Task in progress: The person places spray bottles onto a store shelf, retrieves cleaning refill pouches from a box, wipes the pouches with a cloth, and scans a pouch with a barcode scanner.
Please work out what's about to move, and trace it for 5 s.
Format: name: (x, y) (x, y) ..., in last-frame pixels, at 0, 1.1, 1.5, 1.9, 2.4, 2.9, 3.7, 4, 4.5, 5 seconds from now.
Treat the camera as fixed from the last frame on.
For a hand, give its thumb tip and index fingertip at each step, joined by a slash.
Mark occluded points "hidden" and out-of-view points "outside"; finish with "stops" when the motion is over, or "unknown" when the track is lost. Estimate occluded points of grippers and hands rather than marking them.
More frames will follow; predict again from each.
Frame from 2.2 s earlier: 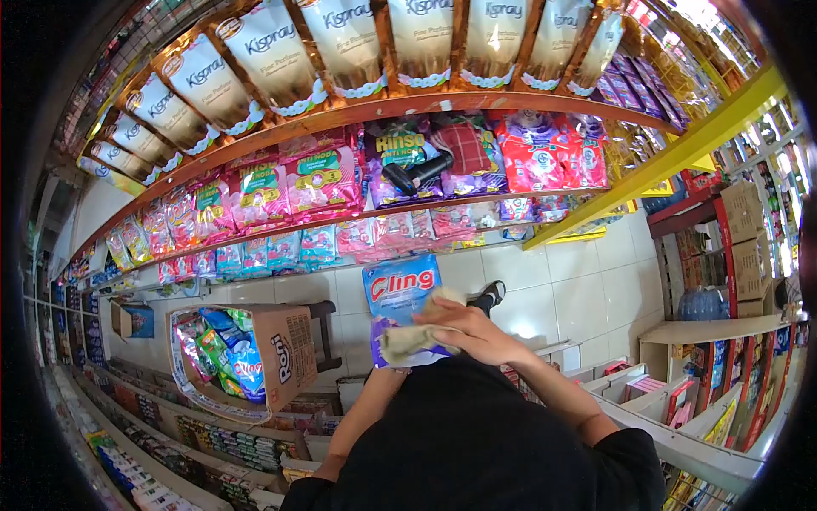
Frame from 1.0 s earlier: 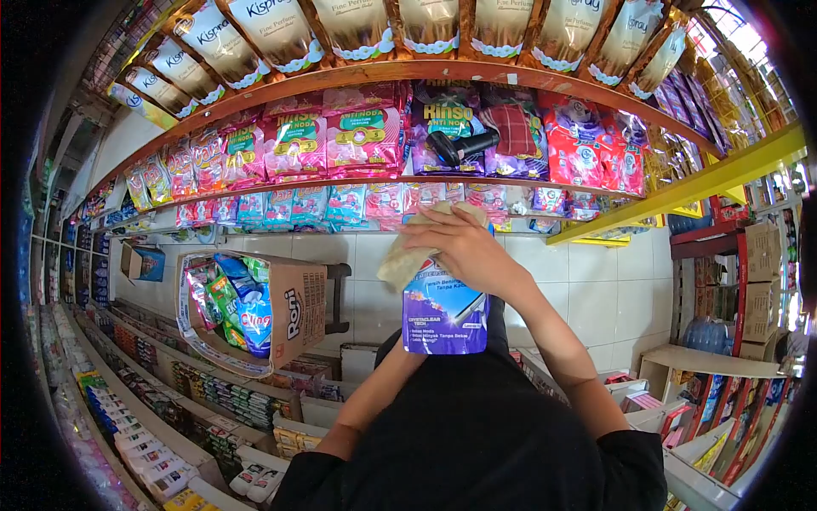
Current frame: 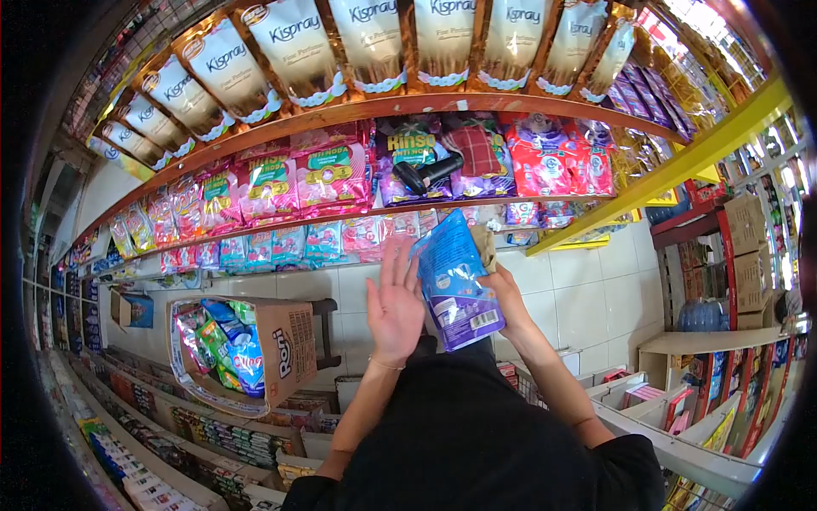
blue and purple Cling refill pouch: (456, 281) (419, 297) (409, 295) (420, 311) (402, 300) (431, 308) (437, 314) (414, 303) (394, 298) (397, 301)
beige cloth: (483, 247) (476, 266) (528, 260) (406, 271) (452, 351) (438, 285) (416, 265) (414, 335) (415, 326) (469, 311)
left hand: (366, 277)/(397, 242) (391, 299)/(428, 286) (371, 297)/(412, 279) (383, 299)/(420, 281) (370, 292)/(416, 273) (391, 294)/(428, 278) (408, 294)/(441, 284) (386, 295)/(427, 287) (358, 298)/(404, 277) (359, 286)/(405, 266)
right hand: (482, 278)/(471, 262) (472, 282)/(458, 284) (576, 251)/(564, 237) (432, 286)/(403, 270) (482, 349)/(453, 339) (458, 268)/(467, 235) (427, 273)/(406, 251) (423, 355)/(395, 348) (430, 338)/(396, 331) (498, 317)/(463, 315)

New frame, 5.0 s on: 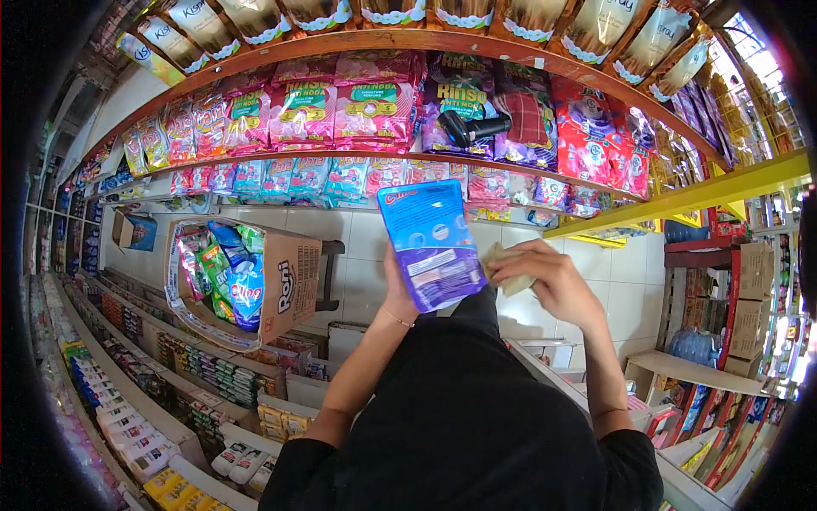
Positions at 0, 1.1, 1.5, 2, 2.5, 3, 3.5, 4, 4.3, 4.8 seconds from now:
blue and purple Cling refill pouch: (430, 245) (413, 253) (393, 255) (409, 259) (469, 270) (471, 279) (496, 292) (489, 234) (500, 215) (481, 229)
beige cloth: (509, 270) (443, 325) (440, 292) (529, 216) (487, 218) (461, 241) (510, 235) (532, 221) (557, 110) (567, 109)
red checked cloth: (522, 119) (522, 119) (522, 119) (522, 119) (522, 119) (522, 119) (522, 119) (522, 119) (522, 119) (528, 95)
left hand: (393, 222)/(446, 211) (387, 253)/(421, 240) (388, 240)/(398, 255) (379, 246)/(417, 243) (428, 243)/(473, 239) (436, 250)/(477, 251) (471, 248)/(508, 255) (456, 216)/(503, 218) (477, 203)/(516, 194) (451, 216)/(495, 196)
right hand: (535, 282)/(503, 272) (462, 340)/(441, 333) (452, 311)/(437, 302) (522, 225)/(520, 205) (503, 235)/(482, 226) (474, 256)/(456, 254) (511, 254)/(498, 242) (545, 230)/(531, 223) (556, 119)/(559, 92) (525, 104)/(529, 77)

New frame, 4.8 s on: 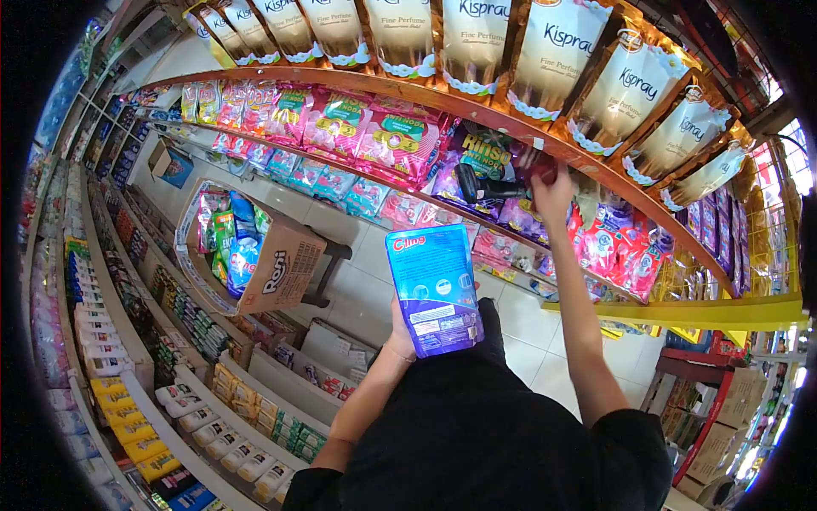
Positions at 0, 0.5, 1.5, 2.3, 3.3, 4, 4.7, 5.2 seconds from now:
blue and purple Cling refill pouch: (435, 290) (434, 307) (368, 288) (381, 303) (398, 300) (414, 313) (431, 302) (390, 299)
red checked cloth: (541, 170) (426, 246) (345, 317) (362, 242) (403, 259) (413, 263) (463, 319) (427, 303)
left hand: (412, 269)/(460, 264) (415, 281)/(454, 293) (365, 297)/(390, 287) (353, 279)/(396, 276) (365, 279)/(413, 284) (386, 287)/(425, 291) (382, 269)/(400, 255) (380, 286)/(420, 287)
right hand: (535, 178)/(547, 151) (429, 261)/(433, 240) (355, 336)/(344, 317) (375, 248)/(370, 231) (414, 264)/(415, 244) (417, 277)/(421, 252) (446, 307)/(460, 286) (411, 314)/(428, 288)

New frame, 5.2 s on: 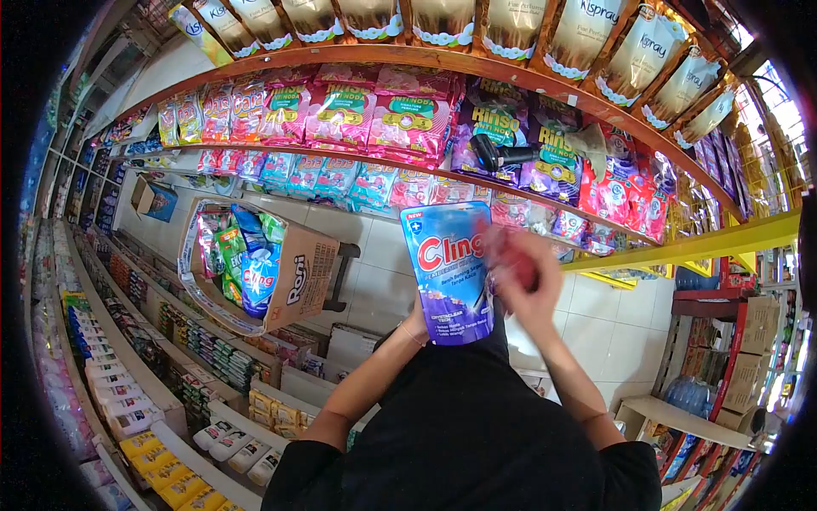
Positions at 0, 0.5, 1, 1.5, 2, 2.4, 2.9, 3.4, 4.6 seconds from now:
blue and purple Cling refill pouch: (451, 272) (455, 280) (451, 289) (434, 282) (450, 290) (452, 287) (439, 280) (438, 274) (410, 251)
red checked cloth: (509, 259) (437, 264) (431, 257) (433, 264) (435, 253) (469, 239) (466, 259) (439, 311) (464, 268)
left hand: (439, 259)/(478, 254) (440, 260)/(472, 259) (432, 269)/(471, 266) (395, 258)/(436, 243) (420, 258)/(458, 248) (416, 257)/(472, 260) (404, 257)/(447, 252) (405, 258)/(457, 251) (382, 244)/(418, 238)
right hand: (496, 274)/(511, 243) (447, 287)/(439, 268) (438, 282)/(428, 262) (435, 287)/(430, 264) (437, 267)/(431, 247) (469, 244)/(469, 226) (466, 267)/(464, 248) (447, 324)/(433, 308) (465, 290)/(458, 276)

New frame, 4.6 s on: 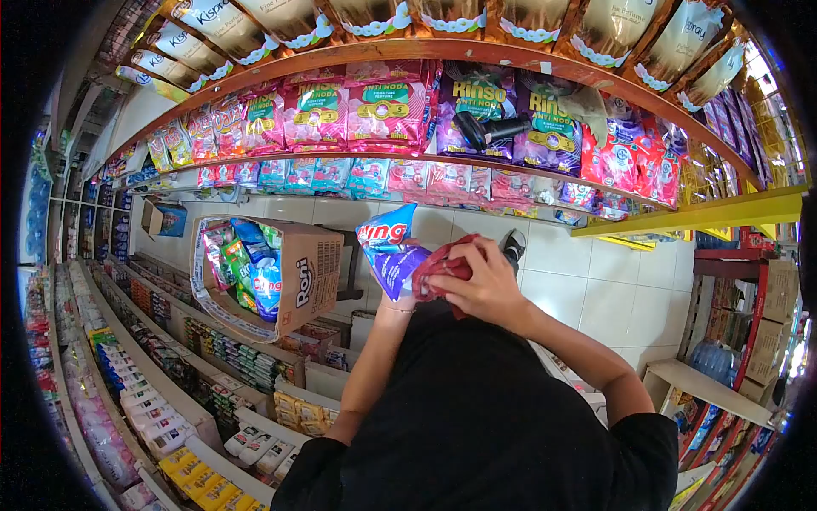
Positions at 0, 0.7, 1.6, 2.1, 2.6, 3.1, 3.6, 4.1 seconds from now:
blue and purple Cling refill pouch: (394, 253) (409, 256) (516, 183) (443, 187) (445, 224) (380, 210) (290, 232) (285, 233)
red checked cloth: (443, 272) (408, 263) (539, 154) (500, 124) (420, 153) (530, 106) stops
black barcode scanner: (488, 129) (488, 129) (488, 129) (488, 129) (488, 129) (481, 130) (428, 199) (427, 243)
left hand: (366, 249)/(400, 238) (416, 251)/(442, 239) (481, 169)/(482, 139) (385, 182)/(434, 169) (389, 204)/(440, 208) (321, 220)/(365, 195) (263, 265)/(276, 234) (255, 263)/(273, 226)
right hand: (450, 292)/(438, 281) (414, 288)/(390, 273) (508, 165)/(517, 133) (476, 135)/(493, 116) (425, 179)/(417, 158) (501, 139)/(485, 110) (436, 226)/(410, 205) (434, 264)/(421, 257)

